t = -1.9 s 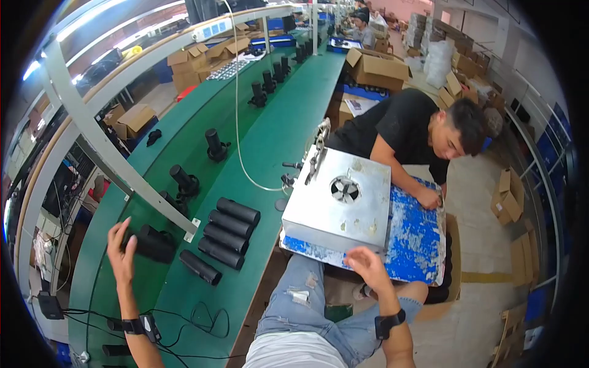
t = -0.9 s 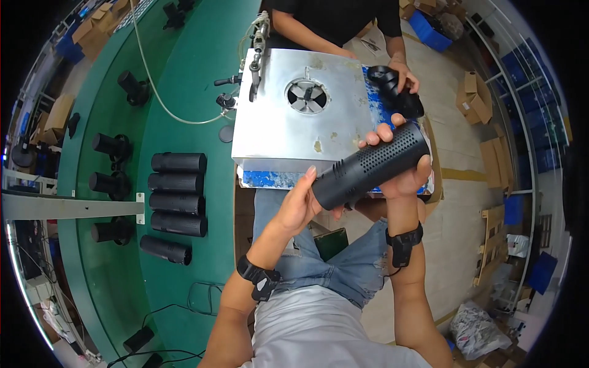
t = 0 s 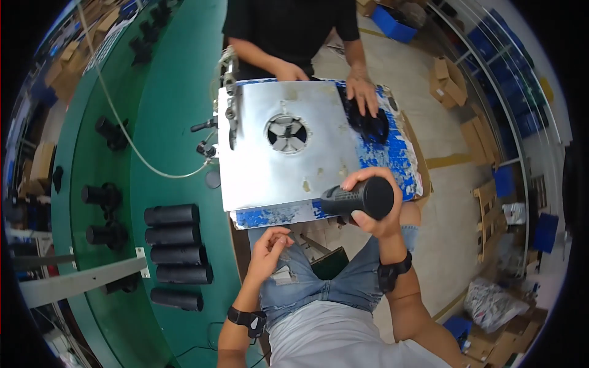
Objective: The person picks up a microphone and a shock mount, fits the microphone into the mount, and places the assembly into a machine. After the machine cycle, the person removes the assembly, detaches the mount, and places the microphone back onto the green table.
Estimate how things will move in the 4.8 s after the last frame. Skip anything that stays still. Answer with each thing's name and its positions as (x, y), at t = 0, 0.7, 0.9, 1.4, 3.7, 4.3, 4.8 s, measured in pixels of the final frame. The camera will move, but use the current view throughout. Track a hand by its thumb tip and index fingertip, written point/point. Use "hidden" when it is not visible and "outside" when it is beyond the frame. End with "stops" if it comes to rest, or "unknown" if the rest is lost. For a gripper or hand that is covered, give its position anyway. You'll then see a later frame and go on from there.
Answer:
black cylindrical microphone: (359, 199) (379, 191) (379, 195) (378, 195) (377, 194) (400, 190) (391, 211)
left hand: (285, 238)/(288, 233) (276, 226)/(279, 224) (272, 223)/(275, 221) (268, 220)/(272, 218) (272, 218)/(275, 218) (289, 230)/(292, 226) (349, 242)/(339, 196)
right hand: (356, 215)/(363, 178) (369, 189)/(382, 178) (369, 192)/(381, 181) (369, 192)/(381, 181) (370, 190)/(380, 180) (423, 190)/(421, 170) (446, 224)/(438, 175)

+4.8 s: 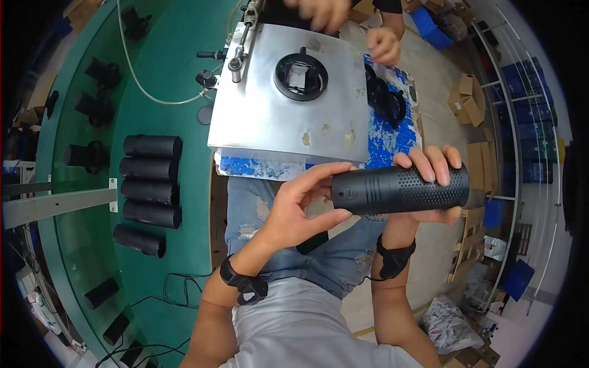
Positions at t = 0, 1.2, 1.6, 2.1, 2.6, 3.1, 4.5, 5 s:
black cylindrical microphone: (399, 189) (303, 66) (317, 63) (408, 30) (120, 214) (86, 215) (81, 196) (81, 196)
black cylindrical microphone: (101, 293) (101, 293) (101, 293) (101, 293) (101, 293) (101, 293) (101, 293) (90, 250)
black ring shock mount: (301, 76) (301, 76) (301, 76) (353, 39) (149, 216) (100, 208) (85, 203) (85, 203)
left hand: (343, 213)/(343, 157) (304, 200)/(312, 185) (210, 50)/(206, 53) (191, 74)/(176, 44) (136, 226)/(115, 222) (92, 214)/(80, 224) (62, 249)/(51, 248) (81, 245)/(70, 244)
right hand: (455, 221)/(457, 166) (301, 51)/(330, 40) (298, 60)/(322, 40) (418, 21)/outside (397, 242)/(397, 232) (367, 280)/(366, 277) (389, 252)/(387, 244) (289, 234)/(274, 225)

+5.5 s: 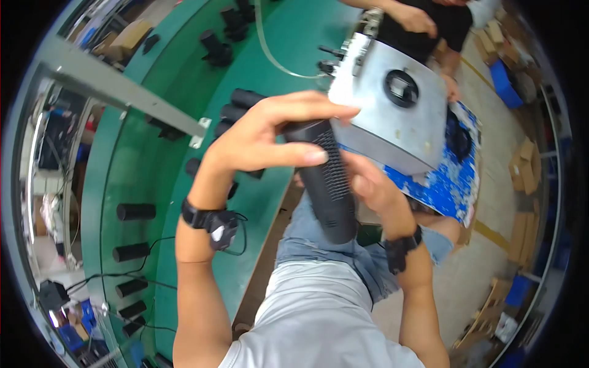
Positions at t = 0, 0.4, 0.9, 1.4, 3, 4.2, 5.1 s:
black cylindrical microphone: (322, 179) (430, 141) (444, 109) (416, 82) (174, 139) (158, 135) (158, 135)
black cylindrical microphone: (136, 212) (136, 212) (136, 212) (136, 212) (136, 212) (140, 179) (438, 192)
black ring shock mount: (401, 88) (401, 88) (401, 88) (401, 88) (193, 144) (171, 138) (171, 138)
left hand: (317, 154)/(337, 95) (391, 177)/(393, 150) (386, 142)/(400, 144) (366, 157)/(375, 150) (206, 141)/(181, 136) (128, 179)/(119, 171) (404, 211)/(410, 171)
right hand: (369, 180)/(326, 159) (447, 144)/(426, 114) (464, 103)/(461, 72) (402, 75)/(417, 67) (369, 167)/(371, 134) (396, 194)/(397, 180) (474, 214)/(472, 164)

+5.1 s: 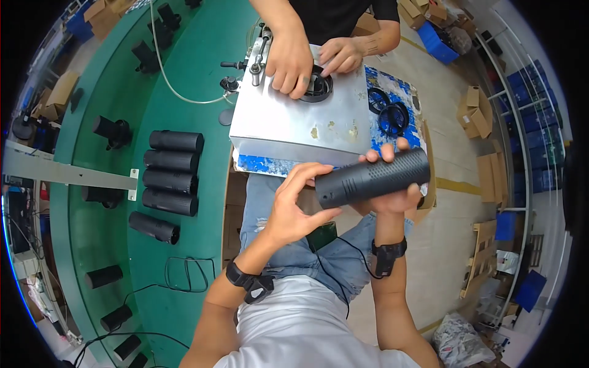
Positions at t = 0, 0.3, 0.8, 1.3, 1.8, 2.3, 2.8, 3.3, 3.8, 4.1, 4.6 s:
black cylindrical microphone: (372, 178) (369, 139) (335, 75) (336, 77) (384, 22) (123, 208) (107, 212) (102, 192) stops
black cylindrical microphone: (104, 276) (104, 276) (104, 276) (104, 276) (104, 276) (104, 276) (104, 276) (102, 248) (283, 217) (378, 143) (380, 157)
black ring shock mount: (314, 85) (314, 85) (314, 85) (314, 85) (326, 25) (140, 215) (116, 212) (116, 193) stops
left hand: (336, 210)/(330, 169) (311, 173)/(315, 157) (267, 173)/(271, 166) (242, 54)/(232, 65) (221, 91)/(207, 66) (122, 220)/(104, 222) (89, 210)/(81, 217) (89, 244)/(78, 246) (248, 196)/(249, 144) (344, 195)/(330, 145) (319, 166)/(338, 173)
right hand: (414, 195)/(400, 141) (403, 139)/(404, 102) (309, 59)/(319, 46) (311, 61)/(320, 49) outside (302, 202)/(293, 176) (320, 196)/(319, 188) (328, 190)/(326, 183) (305, 192)/(264, 188) (418, 140)/(383, 110) (434, 175)/(410, 121)

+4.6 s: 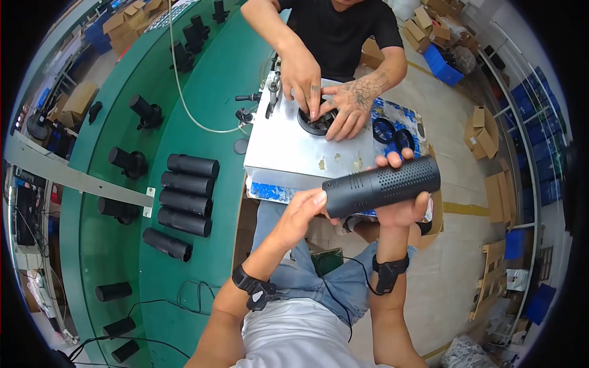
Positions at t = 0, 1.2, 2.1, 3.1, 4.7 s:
black cylindrical microphone: (381, 186) (381, 178) (342, 97) (337, 101) (117, 217)
black ring shock mount: (318, 118) (318, 118) (318, 118) (318, 118) (132, 221)
left hand: (323, 195)/(341, 202) (333, 203)/(320, 155) (304, 215)/(308, 207) (247, 94)/(244, 101) (114, 210)/(103, 215)
right hand: (429, 201)/(407, 151) (426, 187)/(425, 149) (339, 83)/(342, 67) (319, 89)/(331, 82) (318, 231)/(317, 225)

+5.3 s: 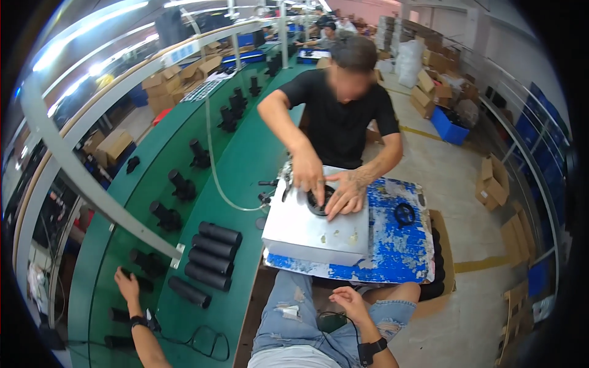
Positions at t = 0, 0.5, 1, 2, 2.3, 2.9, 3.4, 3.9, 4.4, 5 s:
black cylindrical microphone: (137, 281) (148, 281) (327, 274) (360, 198) (333, 185) (341, 190) (334, 186) (275, 275) (140, 265) (148, 259)
black ring shock mount: (321, 200) (321, 200) (321, 200) (321, 200) (321, 200) (321, 200) (321, 200) (275, 284) (152, 270) (159, 265)
black valve lever: (266, 183) (266, 183) (266, 183) (266, 183) (266, 183) (280, 186) (271, 183) stops
left hand: (133, 270)/(122, 264) (138, 279)/(131, 263) (301, 284)/(300, 265) (317, 265)/(323, 258) (301, 271)/(307, 264) (276, 178)/(270, 178) (269, 182)/(263, 183) (281, 293)/(259, 264) (146, 261)/(131, 264) (122, 255)/(113, 253)
right hand: (337, 298)/(337, 293) (333, 284)/(329, 278) (333, 266)/(320, 250) (363, 192)/(366, 172) (325, 180)/(329, 169) (328, 184)/(337, 177) (325, 180)/(335, 171) (255, 292)/(259, 251) (318, 293)/(319, 281) (334, 299)/(336, 290)

